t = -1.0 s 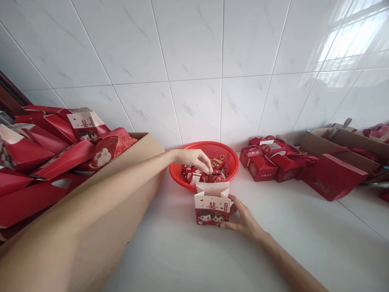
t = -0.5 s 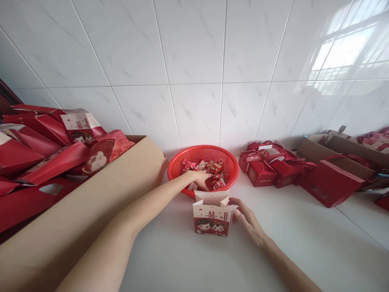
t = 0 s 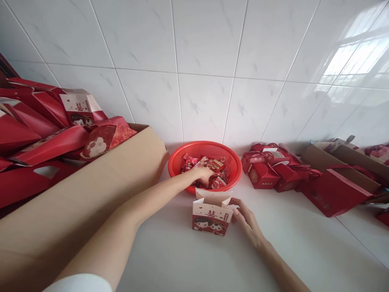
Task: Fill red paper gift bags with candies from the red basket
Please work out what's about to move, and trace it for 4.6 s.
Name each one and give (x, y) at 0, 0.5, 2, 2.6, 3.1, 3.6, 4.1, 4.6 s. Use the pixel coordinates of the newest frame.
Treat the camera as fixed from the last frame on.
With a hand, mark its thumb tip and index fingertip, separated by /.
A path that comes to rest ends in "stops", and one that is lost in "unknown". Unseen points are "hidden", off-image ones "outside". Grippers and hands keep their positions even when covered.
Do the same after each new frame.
handful of wrapped candies: hidden hidden hidden (216, 163) (215, 166) (223, 161) (227, 159) (215, 154)
left hand: (205, 189)/(213, 182) (212, 174)/(220, 165) (207, 179)/(207, 177) (215, 170)/(220, 165) (209, 162)/(211, 162) (197, 158)/(195, 159) (206, 168)/(200, 168) (215, 150)/(213, 153)
right hand: (234, 207)/(227, 202) (234, 207)/(227, 204) (234, 206)/(227, 205) (218, 163)/(219, 159) (216, 166)/(216, 163) (225, 161)/(227, 161) (229, 158)/(231, 161) (220, 162)/(219, 165)

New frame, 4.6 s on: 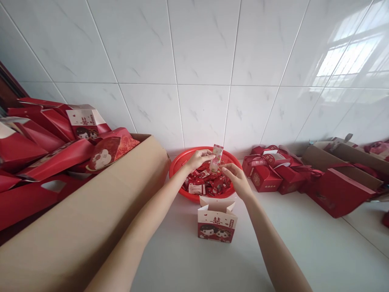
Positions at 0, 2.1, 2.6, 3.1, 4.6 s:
handful of wrapped candies: (217, 160) (237, 162) (236, 162) (237, 162) (218, 162)
left hand: (216, 156)/(215, 159) (206, 163)/(204, 160) (209, 163)/(208, 161) (208, 169)/(206, 165) (217, 152)/(216, 162)
right hand: (222, 167)/(221, 170) (232, 163)/(232, 161) (232, 164)/(232, 161) (232, 164)/(231, 162) (225, 163)/(224, 164)

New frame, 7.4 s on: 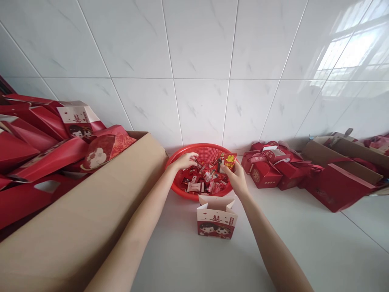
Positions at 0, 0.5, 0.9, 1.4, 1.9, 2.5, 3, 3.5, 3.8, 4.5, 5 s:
left hand: (198, 165)/(200, 159) (201, 173)/(196, 171) (204, 158)/(204, 158) (209, 162)/(214, 164) (200, 181)/(206, 175) (206, 158)/(210, 154) (201, 158)/(205, 152) (197, 178)/(200, 176) (197, 183)/(195, 180) (209, 192)/(215, 188) (207, 181)/(208, 179)

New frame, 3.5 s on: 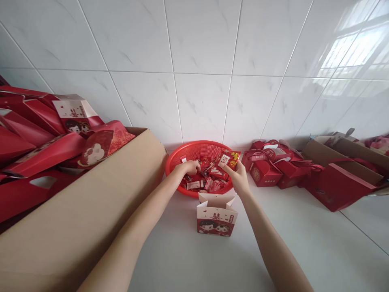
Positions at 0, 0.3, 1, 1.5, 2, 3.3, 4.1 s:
left hand: (197, 176)/(199, 174) (196, 181)/(194, 178) (208, 190)/(214, 187) (207, 179)/(208, 177) (207, 168)/(210, 160) (204, 167)/(208, 158) (205, 169)/(203, 168)

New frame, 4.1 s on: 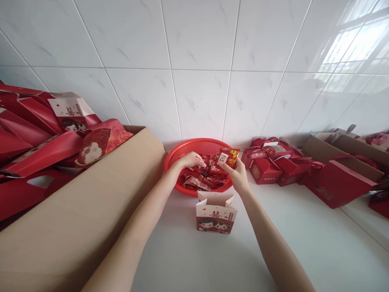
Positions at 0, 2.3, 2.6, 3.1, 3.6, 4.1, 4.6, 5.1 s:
handful of wrapped candies: (228, 157) (228, 158) (228, 157) (228, 158) (230, 157) (250, 159) (227, 186) (222, 192)
left hand: (205, 167)/(203, 166) (216, 168)/(214, 168) (209, 176)/(206, 174) (214, 160)/(212, 161) (219, 156)/(216, 155) (209, 195)/(213, 197) (208, 205)/(215, 188) (206, 211)/(214, 186)
right hand: (219, 161)/(222, 156) (221, 161)/(223, 156) (220, 161)/(222, 156) (220, 161)/(222, 156) (222, 161)/(224, 155) (240, 174)/(237, 163) (228, 197)/(225, 190) (221, 206)/(216, 191)

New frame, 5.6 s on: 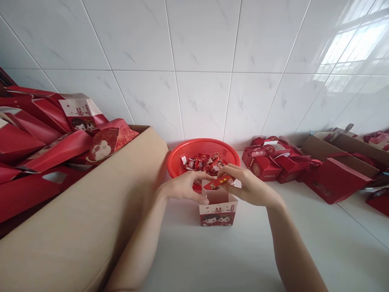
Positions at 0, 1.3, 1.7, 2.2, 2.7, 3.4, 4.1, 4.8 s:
red and white gift bag with cartoon couple: (218, 206) (220, 202) (206, 188) (220, 186) (217, 187) (220, 186) (222, 187) (294, 162)
left hand: (209, 205)/(217, 180) (209, 192)/(218, 180) (200, 157)/(195, 144) (207, 165)/(208, 152) (208, 166)/(207, 163) (209, 165)/(202, 166) (210, 163)/(207, 173) (224, 183)/(225, 178)
right hand: (226, 183)/(220, 183) (231, 189)/(230, 172) (232, 176)/(220, 160) (232, 164)/(229, 160) (233, 161)/(227, 161) (233, 162)/(228, 162) (242, 162)/(241, 166) (327, 154)/(333, 155)

